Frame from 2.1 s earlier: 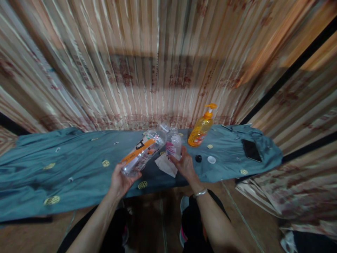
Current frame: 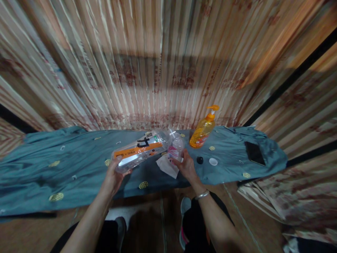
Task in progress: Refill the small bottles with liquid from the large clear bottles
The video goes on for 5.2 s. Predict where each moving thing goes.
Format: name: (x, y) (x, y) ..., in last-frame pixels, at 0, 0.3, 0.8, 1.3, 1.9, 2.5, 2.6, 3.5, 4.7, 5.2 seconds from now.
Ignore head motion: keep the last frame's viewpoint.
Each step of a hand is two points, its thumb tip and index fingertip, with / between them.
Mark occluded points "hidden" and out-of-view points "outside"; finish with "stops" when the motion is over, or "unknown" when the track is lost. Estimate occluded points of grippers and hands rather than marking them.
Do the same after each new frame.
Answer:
large clear bottle with orange label: (141, 151) (141, 152) (140, 153) (140, 153) (139, 153) (138, 154) (138, 154) hidden (135, 158) (134, 157)
left hand: (124, 156)/(123, 152) (127, 157)/(125, 152) (125, 161)/(123, 151) (124, 163)/(118, 151) (124, 164)/(115, 150) (122, 165)/(112, 148) (122, 165)/(112, 149) unknown

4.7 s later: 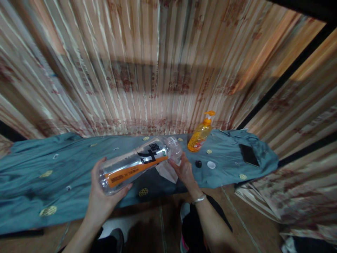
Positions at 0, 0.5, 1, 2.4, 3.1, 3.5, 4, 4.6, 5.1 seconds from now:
left hand: (129, 183)/(105, 159) (128, 183)/(103, 158) (127, 183)/(101, 156) (126, 186)/(99, 156) stops

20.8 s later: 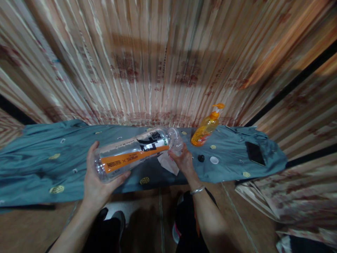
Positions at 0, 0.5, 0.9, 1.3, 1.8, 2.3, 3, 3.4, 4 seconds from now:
left hand: (127, 172)/(97, 143) (130, 171)/(96, 142) (126, 172)/(94, 142) (126, 171)/(94, 142) (127, 171)/(95, 142) (127, 172)/(94, 141) (126, 171)/(100, 147) (129, 170)/(101, 150) (129, 169)/(102, 147)

